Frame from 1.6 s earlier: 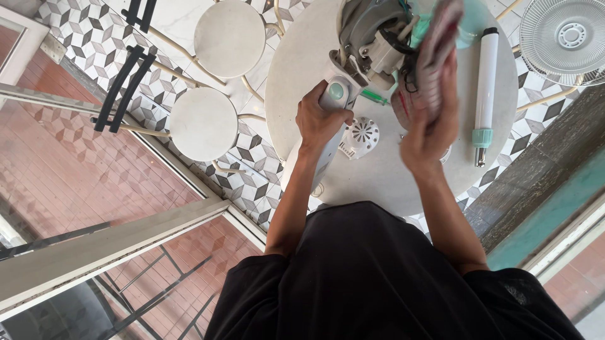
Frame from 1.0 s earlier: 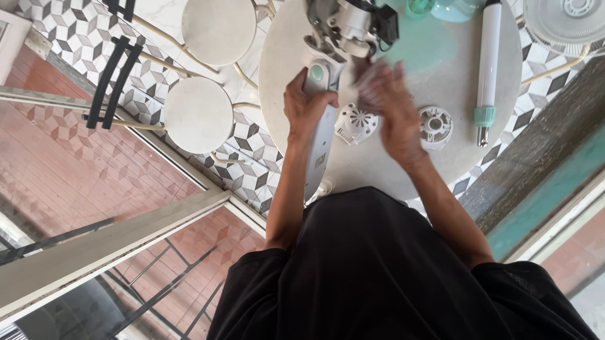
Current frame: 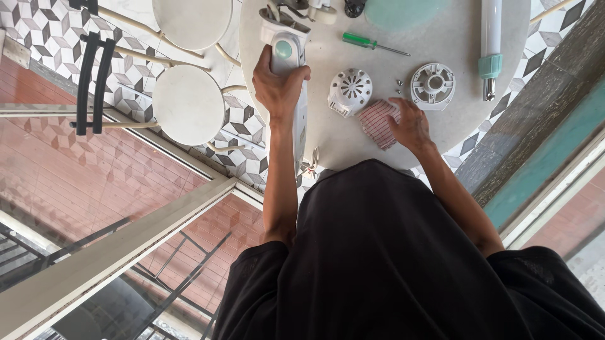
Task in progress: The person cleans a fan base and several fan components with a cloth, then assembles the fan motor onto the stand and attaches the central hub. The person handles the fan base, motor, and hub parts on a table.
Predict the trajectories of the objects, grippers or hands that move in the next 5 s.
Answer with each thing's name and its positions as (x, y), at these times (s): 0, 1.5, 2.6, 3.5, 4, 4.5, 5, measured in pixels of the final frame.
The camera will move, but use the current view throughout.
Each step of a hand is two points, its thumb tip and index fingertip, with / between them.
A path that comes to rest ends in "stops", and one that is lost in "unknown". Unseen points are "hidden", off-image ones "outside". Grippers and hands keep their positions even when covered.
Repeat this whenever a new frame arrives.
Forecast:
white fan stand with motor: (286, 49) (325, 76) (317, 74) (263, 14) outside outside outside
left hand: (305, 72)/(286, 64) (336, 92)/(313, 68) (327, 94)/(296, 83) (272, 54)/outside (259, 16)/outside outside outside
right hand: (387, 116)/(392, 100) (318, 74)/(336, 52) (294, 92)/(330, 51) outside outside outside outside

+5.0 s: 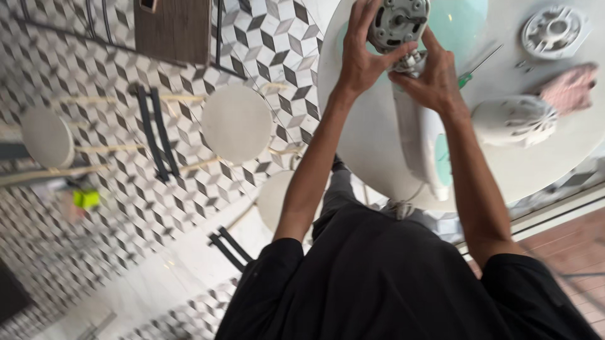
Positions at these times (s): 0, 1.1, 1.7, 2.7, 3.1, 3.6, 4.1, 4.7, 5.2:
white fan stand with motor: (409, 80) (429, 74) (394, 9) outside outside (366, 20) (373, 21) (387, 45) (395, 44)
translucent green fan blade: (440, 24) (440, 24) (440, 24) (440, 24) (440, 24) (440, 24) (440, 24) (404, 29) (408, 7)
left hand: (413, 44)/outside (437, 33)/outside outside outside outside outside outside (393, 28)/(424, 12) (396, 14)/outside
right hand: (392, 73)/(408, 23) (419, 59)/(464, 16) outside outside outside (360, 10)/outside (366, 7)/outside (379, 34)/(399, 32) (390, 30)/(412, 27)

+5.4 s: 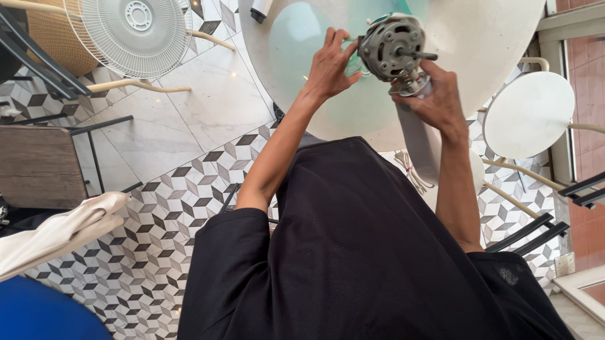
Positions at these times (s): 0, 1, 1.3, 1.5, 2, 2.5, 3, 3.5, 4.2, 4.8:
white fan stand with motor: (412, 93) (474, 104) (452, 92) (423, 79) (323, 50) (317, 46) (319, 44) (314, 49) (320, 53) (323, 56)
translucent green fan blade: (350, 62) (431, 72) (426, 65) (437, 68) stops
left hand: (359, 73)/(360, 44) (444, 82)/(452, 67) (416, 86)/(440, 72) (376, 90)/(392, 72) (310, 27)/outside (304, 24)/outside (308, 27)/outside (305, 29)/outside (307, 25)/outside (309, 25)/outside
right hand: (392, 98)/(401, 72) (455, 105)/(472, 68) (433, 94)/(446, 57) (406, 79)/(412, 42) (311, 52)/(311, 12) (305, 48)/(309, 11) (304, 56)/(325, 12) (299, 50)/(315, 23) (322, 95)/(342, 65) (324, 95)/(345, 67)

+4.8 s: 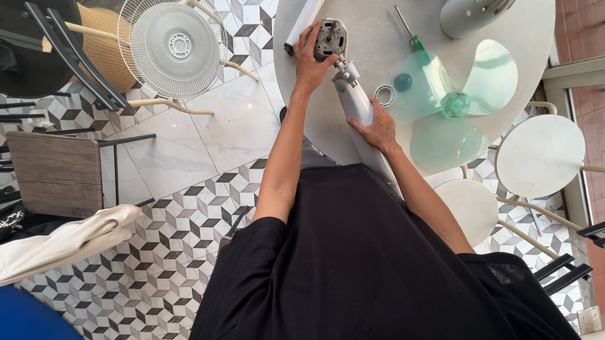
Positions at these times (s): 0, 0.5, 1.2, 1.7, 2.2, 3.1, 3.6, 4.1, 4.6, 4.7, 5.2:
white vented motor housing: (473, 15) (473, 15) (473, 15) (473, 15) (473, 15) outside outside (403, 2) outside (363, 1) outside
left hand: (337, 60)/(320, 21) (338, 61)/(320, 22) (338, 60)/(320, 23) (340, 62)/(320, 23) (339, 60)/(318, 22) (338, 62)/(319, 19) (338, 62)/(321, 21) (334, 60)/(320, 20) (326, 33)/(318, 13) (326, 23)/(307, 2) (316, 10)/(317, 21)
right hand: (348, 121)/(368, 98) (347, 122)/(367, 100) (360, 130)/(377, 111) (352, 134)/(376, 111) (339, 103)/(362, 74) (471, 8)/outside (561, 20)/(536, 15) outside outside outside (405, 7)/(388, 11)

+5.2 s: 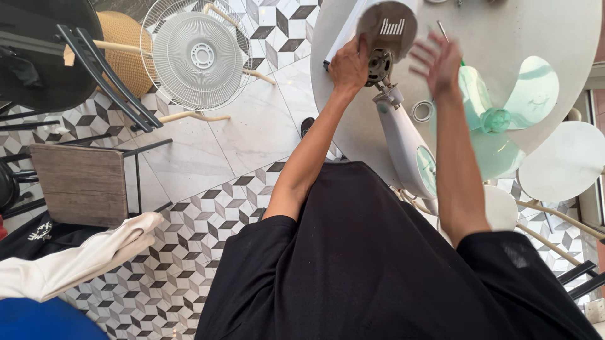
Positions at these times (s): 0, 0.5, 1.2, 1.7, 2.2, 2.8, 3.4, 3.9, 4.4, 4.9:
white fan stand with motor: (389, 106) (390, 105) (429, 126) (441, 131) (412, 127) (406, 125) (401, 123) stops
white vented motor housing: (383, 26) (365, 25) (342, 70) (388, 71) (382, 78) (395, 79) (395, 81) stops
left hand: (364, 38)/(362, 47) (347, 27)/(348, 44) (328, 80)/(316, 87) (375, 83)/(363, 55) (366, 80)/(360, 60) (373, 90)/(367, 66) (376, 94)/(368, 69) (371, 97)/(364, 69) (388, 91)/(392, 54) (393, 86)/(394, 69)
right hand: (452, 34)/(429, 32) (376, 118)/(400, 100) (410, 137)/(420, 121) (422, 139)/(435, 122) (397, 138)/(415, 116) (392, 140)/(411, 118) (389, 139)/(407, 117) (386, 137)/(404, 118) (386, 134)/(404, 113) (384, 133)/(403, 111)

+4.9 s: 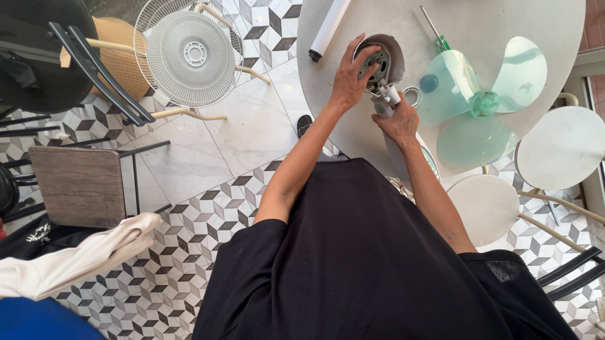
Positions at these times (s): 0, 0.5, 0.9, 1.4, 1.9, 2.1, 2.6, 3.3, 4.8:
round white motor front plate: hidden hidden hidden hidden hidden hidden hidden outside (411, 61)
left hand: (378, 66)/(378, 48) (378, 68)/(374, 38) (361, 72)/(367, 30) (369, 71)/(374, 31) (386, 80)/(383, 33) (376, 80)/(364, 38) (360, 85)/(357, 45) (375, 77)/(365, 39) (370, 74)/(362, 40)
right hand: (373, 117)/(392, 94) (370, 102)/(400, 83) (375, 98)/(395, 86) (379, 97)/(398, 83) (374, 102)/(397, 87) (375, 103)/(398, 86) (373, 106)/(390, 94) (431, 11)/outside (403, 82)/(425, 56)

